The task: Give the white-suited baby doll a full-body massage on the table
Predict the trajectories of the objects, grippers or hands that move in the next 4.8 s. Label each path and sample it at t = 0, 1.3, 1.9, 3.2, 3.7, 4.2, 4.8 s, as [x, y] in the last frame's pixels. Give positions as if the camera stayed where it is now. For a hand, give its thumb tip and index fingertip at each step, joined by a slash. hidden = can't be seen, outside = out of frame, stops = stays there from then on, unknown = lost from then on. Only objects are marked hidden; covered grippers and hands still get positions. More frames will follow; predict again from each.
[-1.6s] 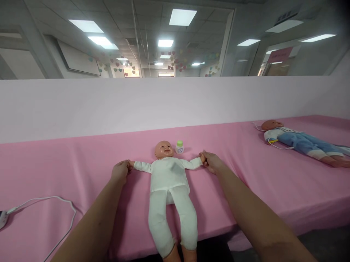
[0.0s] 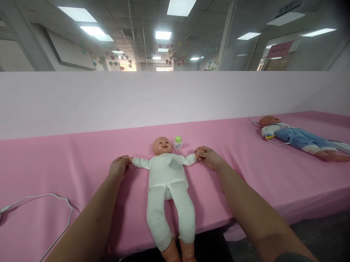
right hand: [197, 153]/[198, 150] [196, 153]/[196, 152] [198, 150]/[198, 147] [177, 164]/[173, 155] [176, 172]/[165, 165] [193, 151]/[195, 149] [180, 161]/[176, 153]

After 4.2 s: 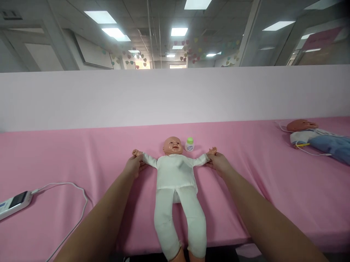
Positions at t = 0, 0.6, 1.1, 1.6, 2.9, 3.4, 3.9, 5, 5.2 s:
left hand: [145, 153]/[144, 154] [163, 164]/[164, 159] [167, 172]/[171, 165] [143, 156]/[142, 156] [165, 169]/[167, 161] [143, 155]/[141, 161] [150, 155]/[147, 154] [143, 154]/[142, 153] [142, 156]/[141, 156]
right hand: [206, 154]/[208, 152] [192, 164]/[188, 154] [189, 173]/[181, 165] [206, 152]/[206, 152] [191, 170]/[185, 161] [207, 154]/[208, 157] [205, 151]/[205, 147] [208, 149]/[212, 148] unknown

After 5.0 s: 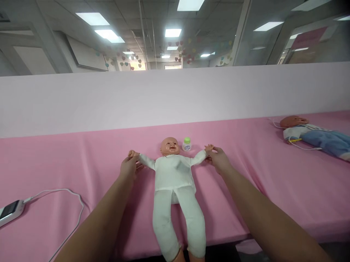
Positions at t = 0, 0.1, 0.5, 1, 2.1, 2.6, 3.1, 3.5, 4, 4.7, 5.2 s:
left hand: [141, 156]/[139, 155] [140, 158]/[138, 158] [140, 155]/[138, 155] [162, 174]/[166, 171] unknown

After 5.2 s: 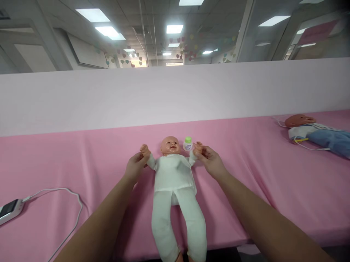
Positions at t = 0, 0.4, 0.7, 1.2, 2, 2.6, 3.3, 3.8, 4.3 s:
left hand: [150, 155]/[150, 157] [137, 158]/[125, 155] [135, 160]/[129, 155] outside/[173, 254] outside/[130, 244] [157, 245]/[159, 223] [158, 233]/[155, 212] unknown
right hand: [196, 153]/[195, 147] [204, 152]/[205, 151] [204, 152]/[204, 149] [204, 153]/[204, 149] [204, 152]/[205, 146] [185, 172]/[177, 163] [196, 158]/[197, 146] [206, 155]/[210, 151] [195, 159]/[196, 146]

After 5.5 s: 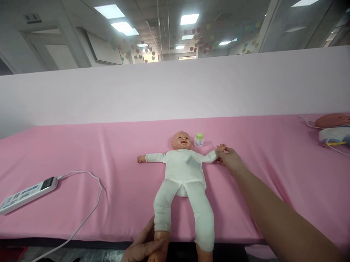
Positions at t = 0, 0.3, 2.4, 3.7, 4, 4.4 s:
left hand: outside/[160, 243] outside/[161, 240] [164, 220]/[165, 202] unknown
right hand: [216, 150]/[219, 147] [216, 150]/[221, 146] [200, 157]/[200, 144] [214, 149]/[217, 147] [208, 149]/[211, 136] [188, 168]/[180, 166]

